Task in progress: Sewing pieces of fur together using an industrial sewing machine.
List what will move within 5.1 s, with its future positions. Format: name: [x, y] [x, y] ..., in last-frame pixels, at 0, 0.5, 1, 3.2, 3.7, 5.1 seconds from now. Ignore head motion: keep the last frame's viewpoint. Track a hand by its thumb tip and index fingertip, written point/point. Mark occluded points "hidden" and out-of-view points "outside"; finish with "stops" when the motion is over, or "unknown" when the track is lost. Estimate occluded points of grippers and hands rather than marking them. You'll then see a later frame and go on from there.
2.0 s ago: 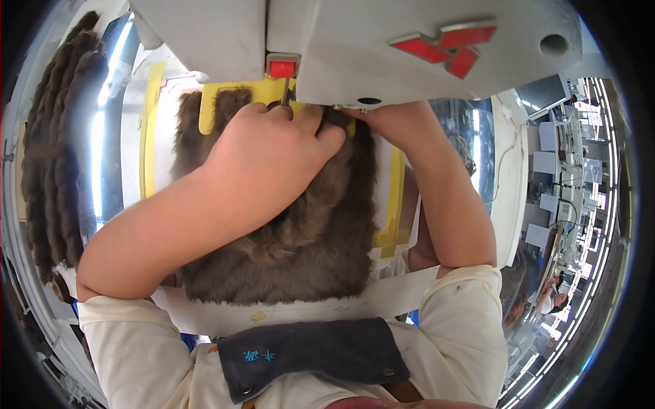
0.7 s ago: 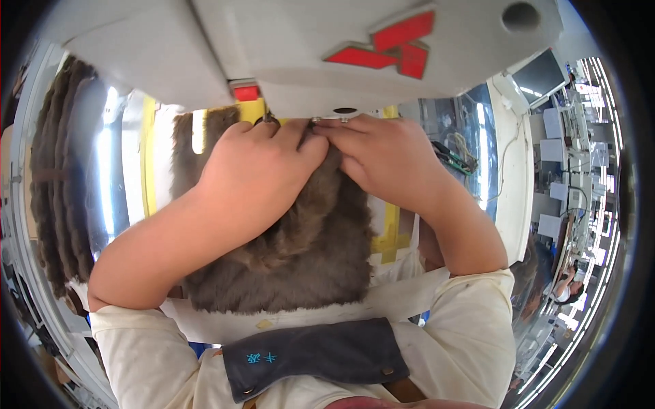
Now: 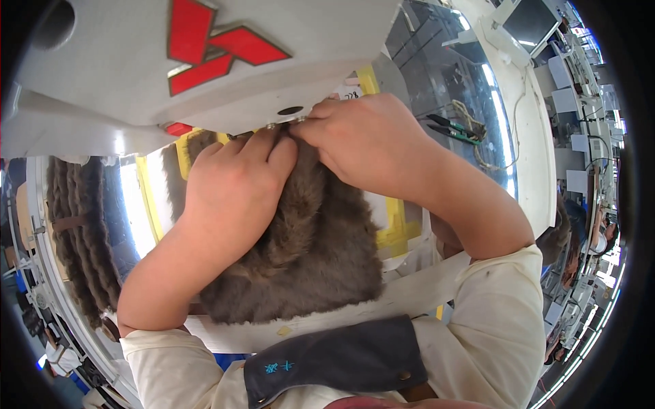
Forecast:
brown fur panel with fur loop handle: [295, 233] [298, 235] [290, 241] [278, 226] [285, 218] [284, 232]
left hand: [271, 167]/[277, 153] [277, 170]/[283, 152] [281, 202]/[298, 162] [253, 181]/[259, 120] [217, 175]/[251, 113] [269, 247]/[246, 230]
right hand: [326, 140]/[322, 141] [334, 139]/[329, 140] [337, 143]/[315, 130] [323, 150]/[300, 132] [314, 155]/[301, 148] [323, 180]/[317, 171]

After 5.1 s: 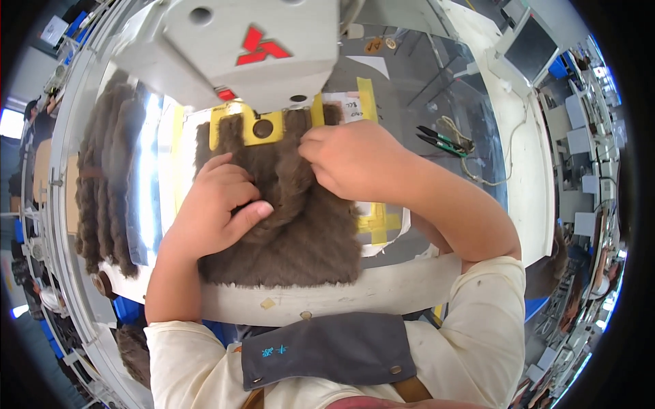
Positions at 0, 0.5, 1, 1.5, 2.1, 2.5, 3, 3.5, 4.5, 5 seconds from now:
brown fur panel with fur loop handle: [285, 204] [295, 201] [329, 202] [324, 253] [316, 275] [315, 257] [318, 277] [323, 301] [310, 299] [417, 288]
left hand: [269, 213]/[254, 197] [291, 237]/[274, 217] [309, 235]/[322, 201] [280, 176]/[272, 165] [274, 252]/[266, 178] [271, 225]/[251, 155] [260, 243]/[236, 169] [256, 269]/[232, 210] [263, 277]/[238, 230] [248, 229]/[230, 152]
right hand: [324, 168]/[320, 161] [345, 203]/[337, 191] [355, 226]/[356, 207] [362, 298]/[346, 286] [413, 233]/[442, 190] [366, 241]/[372, 192] [380, 256]/[392, 235] [393, 280]/[399, 255] [398, 289]/[421, 232] [453, 282]/[466, 255]

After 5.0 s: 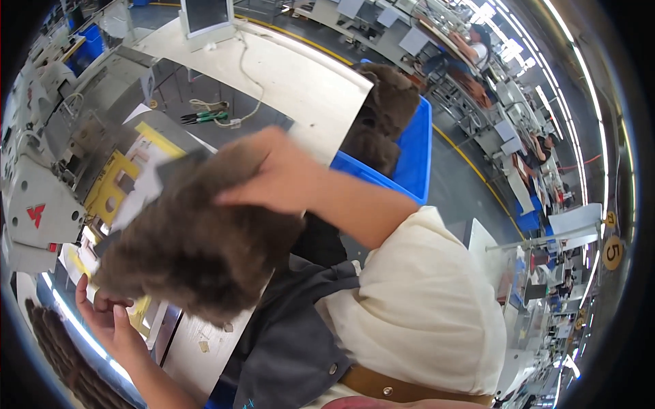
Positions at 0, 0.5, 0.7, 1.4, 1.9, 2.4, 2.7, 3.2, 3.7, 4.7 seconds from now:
brown fur panel with fur loop handle: [200, 233] [410, 100] [411, 129] [382, 108] hidden hidden hidden hidden hidden hidden
brown fur panel with black straps: hidden hidden hidden hidden outside outside outside outside outside [136, 295]
left hand: [120, 306]/[84, 277] [126, 281]/[109, 262] [128, 280]/[110, 263] [133, 287]/[116, 270] [138, 307]/[128, 302] outside outside outside outside [130, 395]/[111, 395]
right hand: [220, 200]/[205, 178] [440, 66]/[436, 54] [422, 100]/[416, 90] [364, 142]/[366, 119] [298, 93]/[294, 88] [247, 119]/[243, 117] [246, 120]/[241, 120] [249, 122]/[243, 119] [251, 124]/[246, 123] [185, 303]/[116, 257]

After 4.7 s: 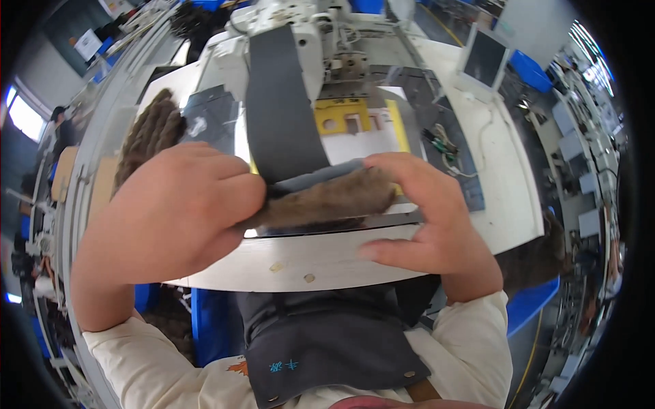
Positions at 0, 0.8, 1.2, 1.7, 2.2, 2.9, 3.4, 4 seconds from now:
brown fur panel with black straps: [317, 196] [363, 229] [339, 238] [339, 242] [342, 235] [339, 216] [343, 219] [343, 203]
left hand: [223, 232]/[216, 214] [266, 227]/[251, 131] [285, 215]/[297, 180] [288, 156]/[289, 138] [281, 138]/[278, 119] [260, 143]/[253, 134] [287, 184]/[277, 159] [288, 178]/[297, 150]
right hand: [365, 241]/[368, 171] [446, 230]/[466, 199] [386, 203]/[387, 174] [367, 146]/[372, 151] [388, 129]/[396, 136] [389, 141]/[393, 133] [393, 178]/[397, 162] [383, 163]/[385, 148]

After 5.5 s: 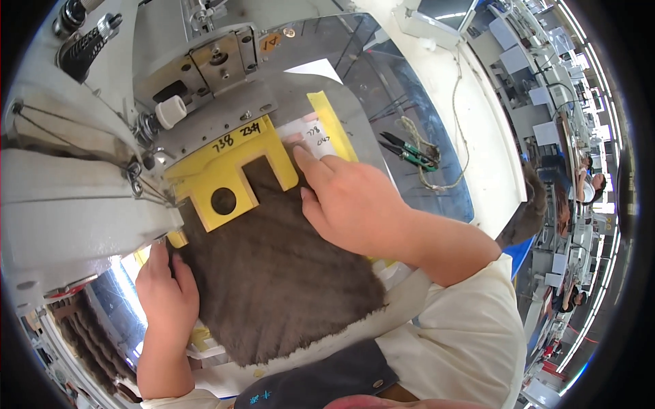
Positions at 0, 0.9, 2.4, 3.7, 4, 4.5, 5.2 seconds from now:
brown fur panel with black straps: [274, 271] [274, 268] [242, 289] [241, 315] [241, 329] [268, 345] [268, 345]
brown fur strip with white tip: hidden hidden hidden hidden hidden [67, 292] [72, 360]
left hand: [173, 258]/[167, 247] [173, 257]/[164, 235] [190, 248]/[177, 221] [179, 237]/[174, 221] [181, 232]/[174, 213] [73, 299]/[69, 297] unknown
right hand: [308, 194]/[300, 154] [314, 182]/[306, 143] [333, 166]/[321, 144] [323, 161]/[314, 133] [329, 155]/[319, 130] [319, 158]/[307, 130] [314, 160]/[300, 129]

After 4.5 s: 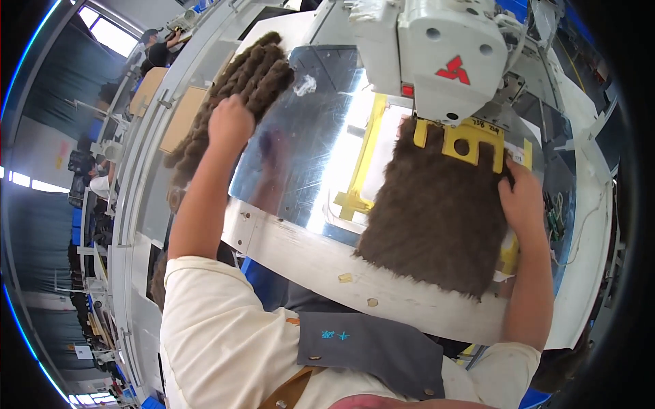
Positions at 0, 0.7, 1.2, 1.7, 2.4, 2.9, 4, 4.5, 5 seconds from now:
brown fur strip with white tip: [241, 102] [184, 131] [194, 96] [480, 189] [461, 180] [458, 196] [444, 219] [432, 219] [444, 238]
green and black thread snips: [553, 215] [553, 215] [553, 215] [553, 215] [553, 215] [553, 215] [553, 215] [545, 201] [532, 180]
left hand: [242, 110]/[237, 107] [141, 142]/[141, 138] [111, 110]/[115, 84] [418, 181]/[433, 152] [427, 148]/[432, 140] [419, 206]/[438, 154] [423, 214]/[456, 176] [405, 152]/[412, 133] [432, 198]/[434, 172]
right hand: [508, 178]/[509, 159] [505, 177]/[507, 156] [500, 196]/[510, 154] [502, 212]/[501, 198] [475, 200]/[486, 167] [465, 222]/[472, 197] [449, 227]/[455, 221] [539, 193]/[548, 196] [520, 178]/[528, 179]

